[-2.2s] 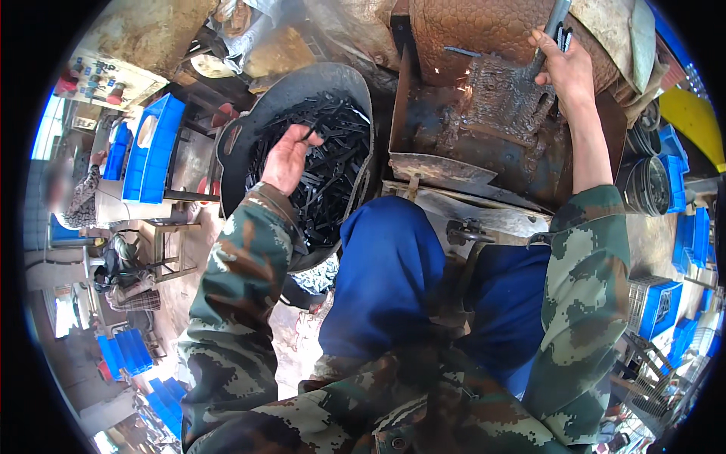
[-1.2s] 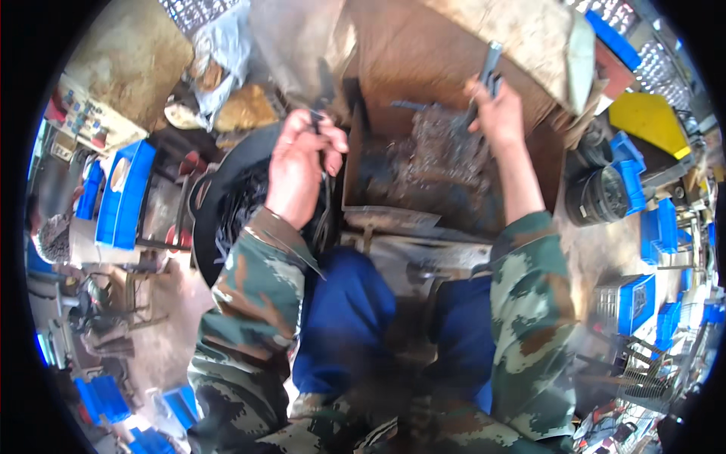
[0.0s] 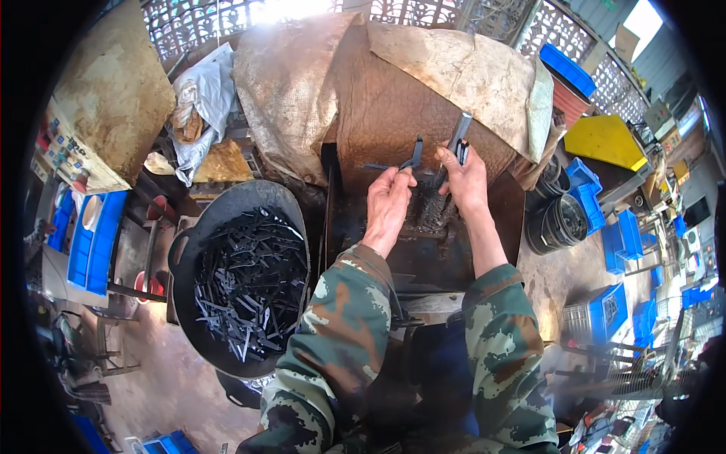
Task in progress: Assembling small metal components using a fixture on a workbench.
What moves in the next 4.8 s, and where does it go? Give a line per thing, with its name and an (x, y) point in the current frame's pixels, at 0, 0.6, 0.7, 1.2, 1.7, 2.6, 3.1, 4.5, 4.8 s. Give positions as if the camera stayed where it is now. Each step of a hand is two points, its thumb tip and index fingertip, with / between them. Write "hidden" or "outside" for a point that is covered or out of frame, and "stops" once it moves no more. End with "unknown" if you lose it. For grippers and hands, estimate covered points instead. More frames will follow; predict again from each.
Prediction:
hinged metal fixture with lever handle: (434, 193) (425, 200) (423, 200) (425, 240) (433, 270) (432, 274) (432, 274) (435, 268) (429, 233)
bunch of dark metal blades: (462, 153) (447, 145) (446, 145) (450, 232) (463, 226) (484, 217) (486, 224) hidden (472, 227)
dark metal blade blank: (379, 167) (379, 167) (379, 167) (379, 167) (379, 167) (441, 207) (448, 226) hidden hidden
dark metal blade blank: (414, 157) (388, 148) (389, 145) (380, 149) (399, 210) (426, 186) (410, 218) (399, 209) (386, 180)
left hand: (409, 170)/(414, 184) (396, 166)/(402, 169) (396, 161)/(401, 165) (386, 168)/(392, 170) (392, 219)/(383, 220) (432, 206)/(433, 212) (393, 225)/(401, 220) (378, 191)/(369, 191) (377, 171)/(368, 163)
right hand: (441, 151)/(444, 148) (434, 146)/(441, 147) (432, 146)/(439, 145) (432, 241)/(433, 231) (438, 312)/(421, 300) (462, 209)/(459, 208) (471, 214)/(460, 218) (432, 313)/(429, 293) (443, 225)/(449, 214)

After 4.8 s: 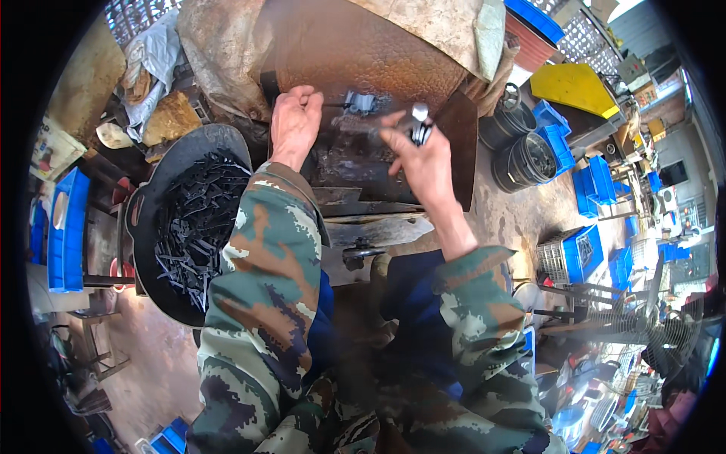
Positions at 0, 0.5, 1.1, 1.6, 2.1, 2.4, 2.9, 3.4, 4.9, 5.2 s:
hinged metal fixture with lever handle: (374, 142) (386, 114) (378, 112) stops
bunch of dark metal blades: (421, 135) (430, 60) (426, 57) (421, 58) (422, 57) (420, 57) (418, 58) (406, 57) (418, 61) (416, 59)
dark metal blade blank: (334, 106) (331, 99) (327, 92) stops
dark metal blade blank: hidden hidden hidden hidden (183, 245) (231, 219) (251, 172) (295, 96) (354, 67) (348, 62)
dark metal blade blank: hidden hidden hidden hidden hidden hidden hidden (268, 111) (341, 68) (337, 66)
left hand: (321, 94)/(313, 90) (342, 89)/(341, 92) (256, 115)/(260, 111) (182, 268)/(181, 255) (177, 263)/(175, 255) (229, 233)/(223, 223) (214, 220)/(217, 218) (271, 137)/(286, 129) (346, 81)/(348, 86) (342, 79)/(340, 77)
right hand: (388, 133)/(395, 124) (398, 62)/(403, 61) (397, 58)/(400, 59) (394, 56)/(394, 63) (396, 54)/(394, 61) (391, 58)/(393, 59) stops

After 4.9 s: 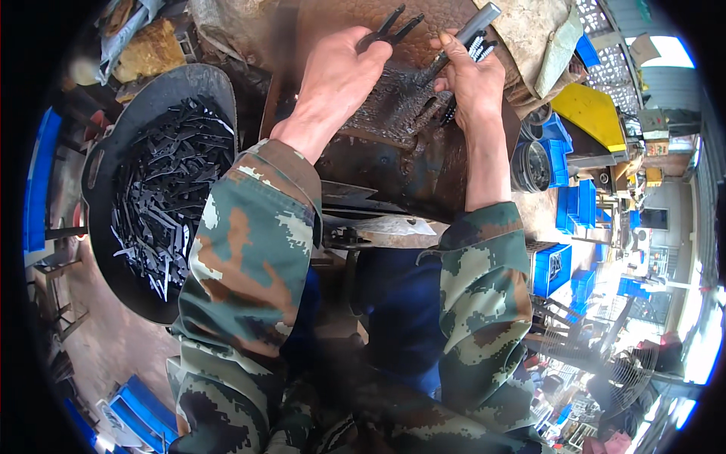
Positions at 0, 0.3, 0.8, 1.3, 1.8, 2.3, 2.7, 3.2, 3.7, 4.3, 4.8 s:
hinged metal fixture with lever handle: (408, 93) (406, 92) (406, 91) (409, 93) (407, 95) (410, 149) (387, 182) (392, 194) stops
bunch of dark metal blades: (479, 51) (478, 49) (473, 49) (474, 50) (470, 49) (473, 147) (469, 150) (465, 155) (472, 133) (474, 147) (477, 181)
dark metal blade blank: (349, 50) (349, 50) (349, 50) (349, 50) (349, 50) (349, 50) (349, 50) (349, 50) (421, 111) (426, 141) hidden
dark metal blade blank: (402, 32) (395, 23) (394, 21) (394, 20) (409, 4) (416, 32) (374, 95) (382, 102) (414, 85) (383, 122) (373, 126)
dark metal blade blank: (383, 27) (379, 24) (376, 26) (375, 25) (386, 6) (397, 33) (362, 92) (359, 91) (392, 83) (365, 115) (367, 101)
left hand: (387, 47)/(383, 51) (382, 43)/(377, 38) (387, 43)/(385, 49) (383, 47)/(379, 50) (392, 33)/(387, 35) (389, 54)/(378, 57) (359, 106)/(347, 102) (355, 108)/(351, 108) (401, 108)/(400, 118) (353, 125)/(358, 120) (360, 114)/(355, 107)
right hand: (444, 35)/(444, 35) (444, 34)/(443, 34) (440, 33)/(440, 34) (442, 34)/(441, 36) (442, 34)/(442, 37) (414, 168)/(416, 151) (399, 248)/(381, 233) (439, 149)/(430, 143) (445, 116)/(437, 116) (453, 133)/(443, 139) (493, 144)/(475, 148)

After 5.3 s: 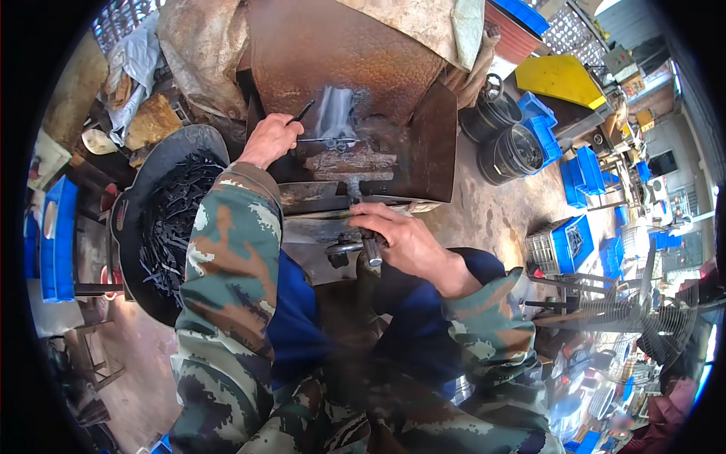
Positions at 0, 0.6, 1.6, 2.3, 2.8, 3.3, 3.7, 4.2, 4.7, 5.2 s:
hinged metal fixture with lever handle: (353, 184) (350, 129) (351, 105) stops
bunch of dark metal blades: (411, 140) (400, 122) (385, 54) stops
dark metal blade blank: (327, 140) (306, 99) hidden hidden hidden hidden hidden hidden hidden hidden
dark metal blade blank: (302, 112) (280, 87) (305, 75) stops
left hand: (298, 125)/(298, 132) (282, 92)/(286, 89) (298, 89)/(298, 95) stops
right hand: (381, 238)/(360, 220) (361, 119)/(367, 112) (356, 53)/(364, 55) stops

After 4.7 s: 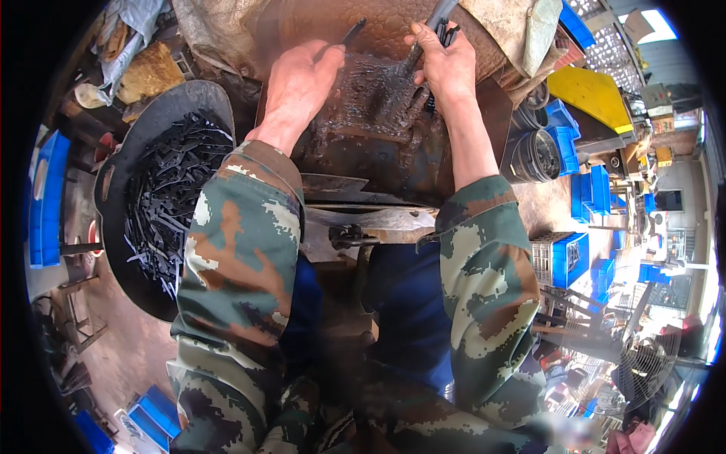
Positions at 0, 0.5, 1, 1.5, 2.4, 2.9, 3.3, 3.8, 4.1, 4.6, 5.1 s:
hinged metal fixture with lever handle: (395, 86) (395, 86) (395, 85) (394, 85) (396, 86) (394, 86) (392, 88) (392, 122) (388, 167) (383, 184) (383, 184)
bunch of dark metal blades: (446, 35) (446, 36) (444, 36) (442, 37) (442, 38) (441, 38) (439, 38) (452, 111) (453, 124) (455, 144) (438, 129)
dark metal blade blank: hidden hidden hidden hidden hidden hidden hidden hidden hidden (374, 125) (404, 113)
dark metal blade blank: (348, 35) (350, 36) (352, 36) (352, 36) (356, 37) (356, 37) (359, 34) (352, 32) (361, 49) (359, 114) (399, 95)
left hand: (337, 51)/(334, 61) (341, 51)/(334, 59) (341, 50)/(338, 59) (342, 49)/(338, 61) (345, 53)/(338, 57) (344, 50)/(342, 57) (348, 48)/(341, 55) (346, 49)/(336, 49) (358, 66)/(355, 70) (346, 122)/(342, 119) (388, 109)/(380, 118)
right hand: (414, 25)/(420, 30) (414, 27)/(419, 32) (414, 27)/(418, 33) (412, 27)/(416, 33) (412, 28)/(416, 37) (411, 28)/(416, 37) (408, 27)/(414, 33) (404, 109)/(409, 106) (402, 223)/(388, 204) (419, 149)/(416, 146) (426, 101)/(417, 104)

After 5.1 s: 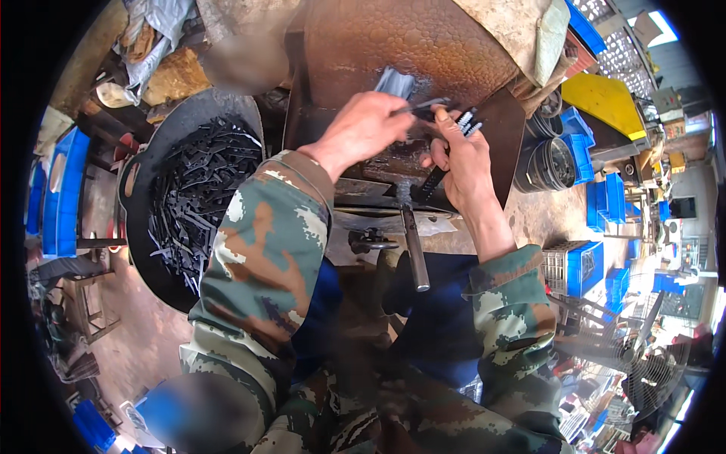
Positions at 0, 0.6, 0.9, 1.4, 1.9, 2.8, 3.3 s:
hinged metal fixture with lever handle: (403, 190) (403, 190) (403, 190) (403, 190) (402, 185) (415, 120) (413, 104)
bunch of dark metal blades: (456, 138) (476, 162) (473, 168) (499, 164) (430, 244) (479, 83) (468, 58)
dark metal blade blank: (424, 123) (465, 135) hidden hidden hidden hidden hidden
dark metal blade blank: (420, 106) (385, 104) (387, 127) (392, 129) (383, 126) (378, 77) (372, 67)
left hand: (409, 119)/(402, 127) (374, 111)/(371, 108) (372, 133)/(381, 129) (371, 132)/(383, 126) (367, 112)/(356, 115) (355, 66)/(352, 67) (351, 62)/(347, 63)
right hand: (445, 112)/(436, 115) (501, 115)/(482, 111) (503, 122)/(485, 119) (476, 152)/(469, 152) (423, 246)/(410, 224) (443, 73)/(447, 75) (435, 48)/(441, 52)

